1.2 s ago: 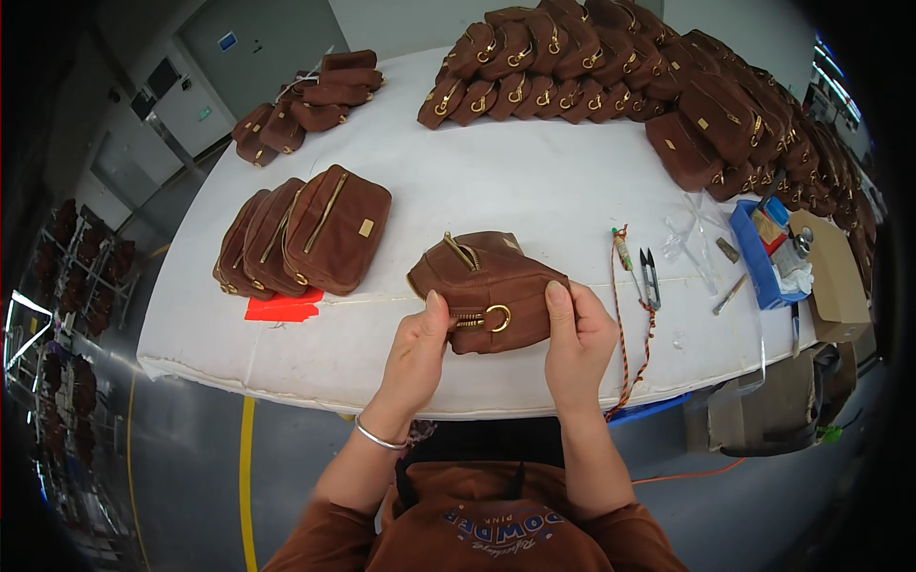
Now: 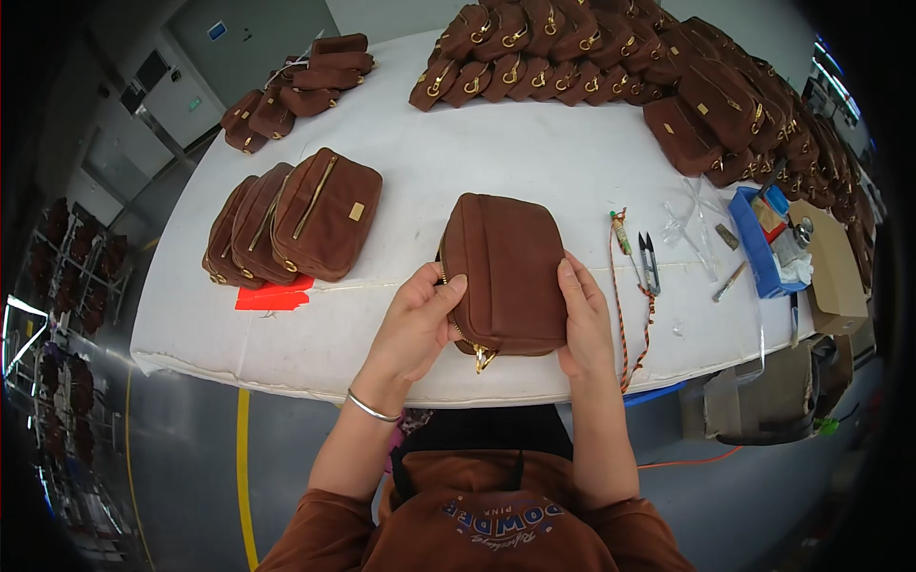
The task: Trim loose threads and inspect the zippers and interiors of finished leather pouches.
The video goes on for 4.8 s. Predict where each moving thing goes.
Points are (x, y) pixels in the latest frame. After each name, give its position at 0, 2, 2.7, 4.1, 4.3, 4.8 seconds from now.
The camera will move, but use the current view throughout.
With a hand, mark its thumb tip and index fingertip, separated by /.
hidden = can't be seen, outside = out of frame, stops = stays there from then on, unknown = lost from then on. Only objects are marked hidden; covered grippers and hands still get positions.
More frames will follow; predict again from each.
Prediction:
brown leather pouch: (504, 275) (361, 201) stops
brown leather pouch: (719, 103) (719, 103) (715, 95) (489, 274) (491, 285) (482, 283)
left hand: (459, 276)/(471, 265) (344, 173)/(343, 162) (329, 188)/(316, 165) (467, 255)/(453, 210) (470, 272)/(450, 223) (469, 275)/(414, 222)
right hand: (563, 261)/(550, 250) (582, 321)/(577, 297) (734, 100)/(748, 89) (491, 316)/(520, 221) (488, 331)/(510, 239) (514, 290)/(504, 254)

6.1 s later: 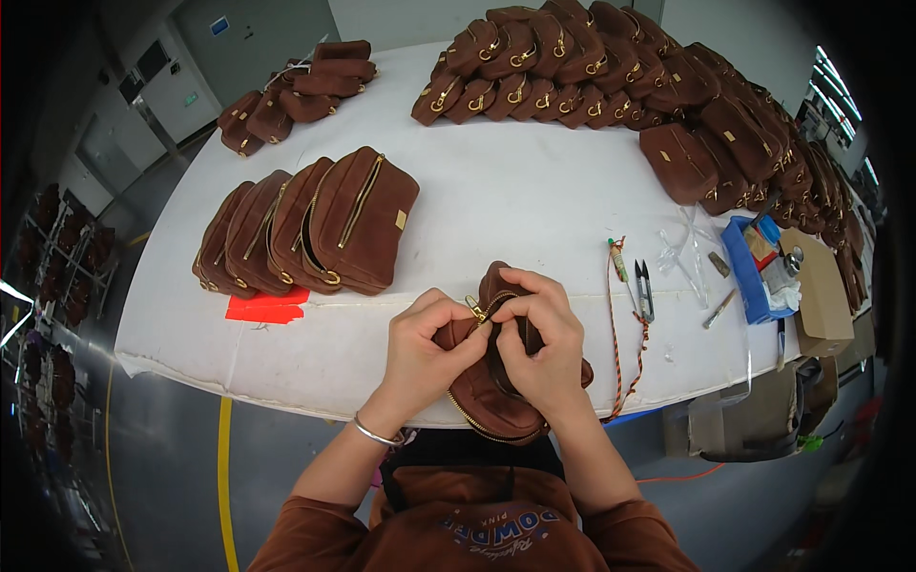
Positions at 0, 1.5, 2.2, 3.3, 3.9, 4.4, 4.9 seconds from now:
brown leather pouch: (504, 357) (515, 351) (518, 340) (524, 259) (479, 329) (510, 314) (523, 306)
green-handled awl with braided cord: (620, 265) (620, 265) (620, 265) (620, 265) (621, 264) (694, 285) (645, 352)
left hand: (483, 331)/(472, 327) (418, 338)/(412, 310) (457, 288)/(484, 275) (507, 311)/(516, 270) (432, 319)/(439, 279) (491, 305)/(497, 277) (523, 327)/(529, 301)
right hand: (507, 320)/(506, 315) (651, 337)/(651, 329) (675, 367)/(677, 356) (549, 357)/(533, 349) (632, 281)/(630, 267) (646, 280)/(652, 277) (572, 322)/(607, 317)

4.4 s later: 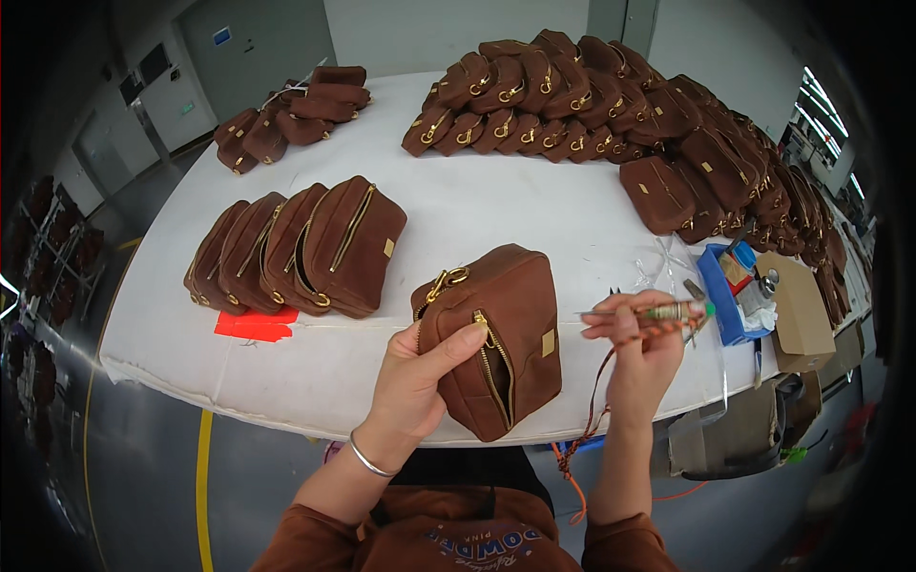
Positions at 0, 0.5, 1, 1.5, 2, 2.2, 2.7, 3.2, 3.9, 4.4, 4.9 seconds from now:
brown leather pouch: (491, 337) (503, 331) (503, 330) (502, 330) (510, 332) (513, 333) (514, 334) (505, 331) (495, 326) (481, 323) (475, 312)
green-handled awl with braided cord: (664, 310) (616, 372) (620, 371) (567, 432) (625, 366) (629, 363) (627, 389) (575, 423) (640, 383) (595, 334) (598, 329)
left hand: (473, 329)/(480, 304) (503, 349)/(509, 326) unknown
right hand: (618, 307)/(624, 304) (548, 345)/(580, 340) (551, 347)/(582, 343) (524, 354)/(539, 360) (566, 347)/(593, 343) (568, 348)/(595, 343) (559, 354)/(586, 353) (523, 346)/(537, 353) (587, 361)/(608, 358) (603, 347)/(615, 329) (553, 354)/(555, 322)

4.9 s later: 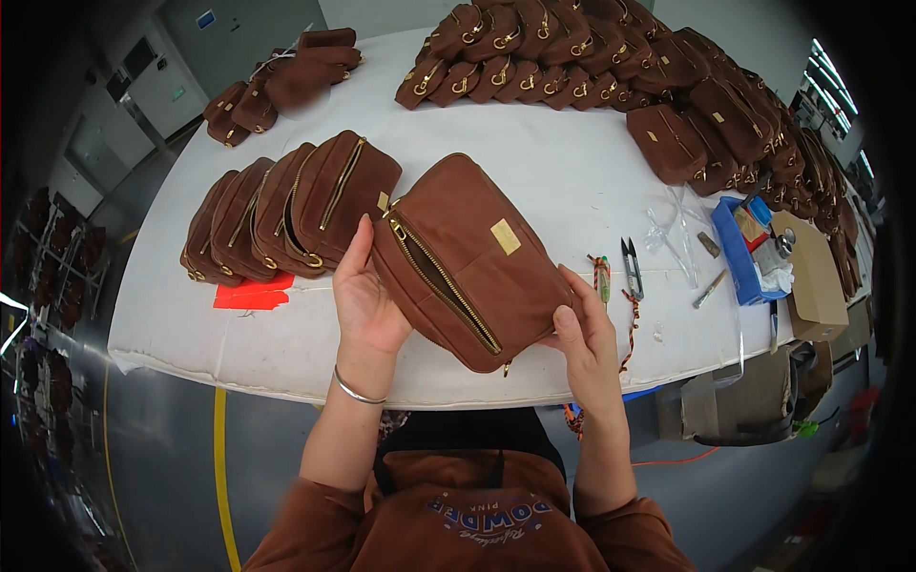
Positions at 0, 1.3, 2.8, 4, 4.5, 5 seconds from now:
brown leather pouch: (472, 263) (517, 285) (508, 272) (515, 271) (507, 261) (507, 261)
left hand: (359, 222)/(399, 197) (504, 347)/(517, 326) (506, 306)/(515, 301) (507, 315)/(509, 308) (474, 298)/(460, 287) (500, 343)/(498, 330)
right hand: (559, 307)/(561, 272) (561, 314)/(571, 276) (533, 338)/(535, 342) (544, 330)/(540, 342) (555, 315)/(553, 326) (521, 332)/(514, 334)

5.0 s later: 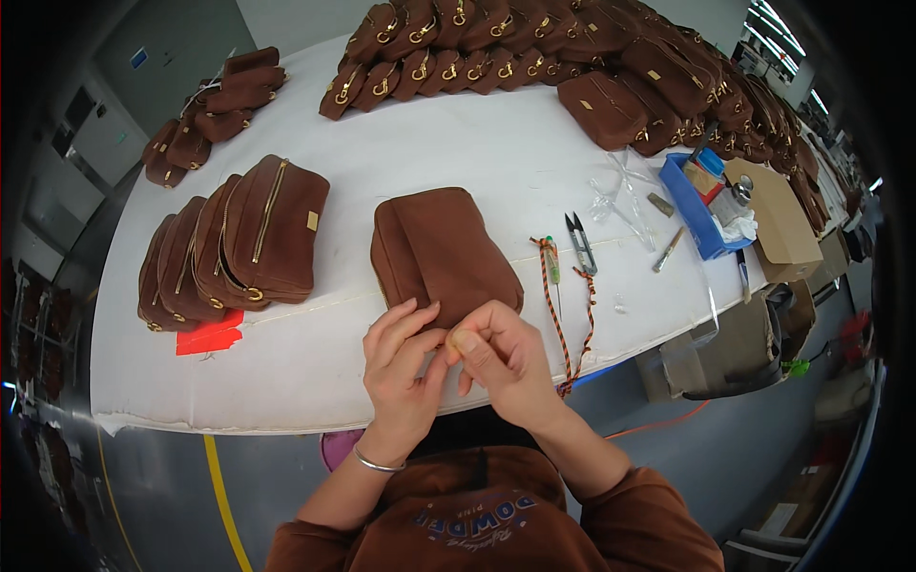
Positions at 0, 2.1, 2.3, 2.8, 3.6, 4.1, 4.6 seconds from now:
black thread snips: (581, 243) (457, 334) (457, 334) (458, 334) (510, 346) (532, 319) (509, 337)
right hand: (465, 333)/(460, 336) (472, 352)/(472, 325) (472, 352)/(472, 325) (471, 351)/(472, 326) (495, 345)/(499, 319) (513, 325)/(523, 298) (499, 346)/(490, 325)

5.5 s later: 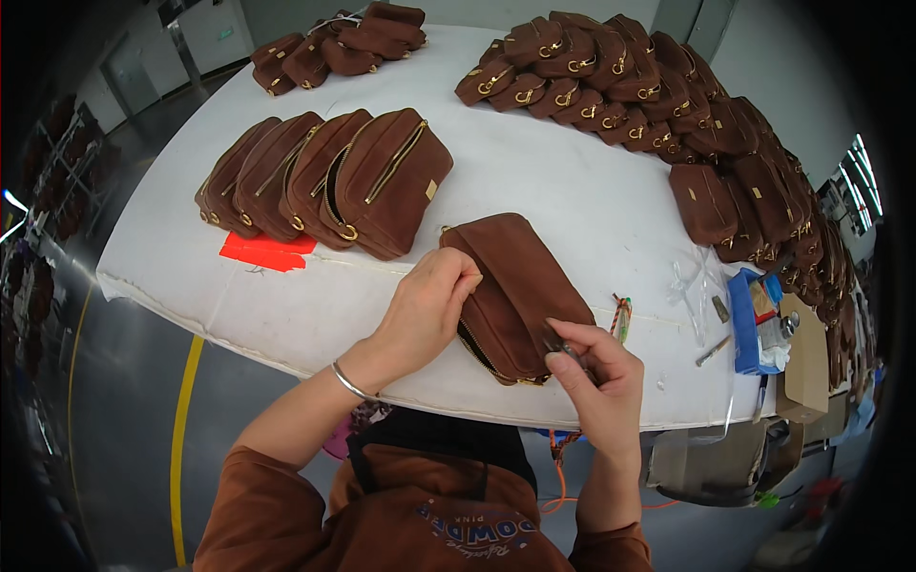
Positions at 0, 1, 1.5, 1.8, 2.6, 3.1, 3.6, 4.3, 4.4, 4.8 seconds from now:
brown leather pouch: (515, 295) (511, 297) (516, 299) (519, 299) (543, 301) (535, 297) (528, 293) (531, 300) stops
black thread snips: (570, 353) (597, 320) (575, 365) (593, 354) (518, 335) (491, 331) (482, 332) (500, 329) (521, 320) (575, 338)
left hand: (473, 278)/(469, 273) (404, 284)/(405, 267) (444, 227)/(435, 233) (435, 254)/(434, 268) (463, 321)/(473, 329) (464, 318)/(470, 327) (468, 319)/(468, 327) (458, 330)/(457, 339) (473, 356)/(464, 351) (494, 357)/(500, 345)
right hand: (546, 360)/(552, 323) (579, 323)/(591, 301) (562, 380)/(567, 349) (573, 362)/(580, 333) (523, 351)/(528, 324) (534, 344)/(529, 340) (515, 343)/(512, 336) (521, 337)/(524, 328) (533, 329)/(535, 317) (568, 355)/(571, 324)

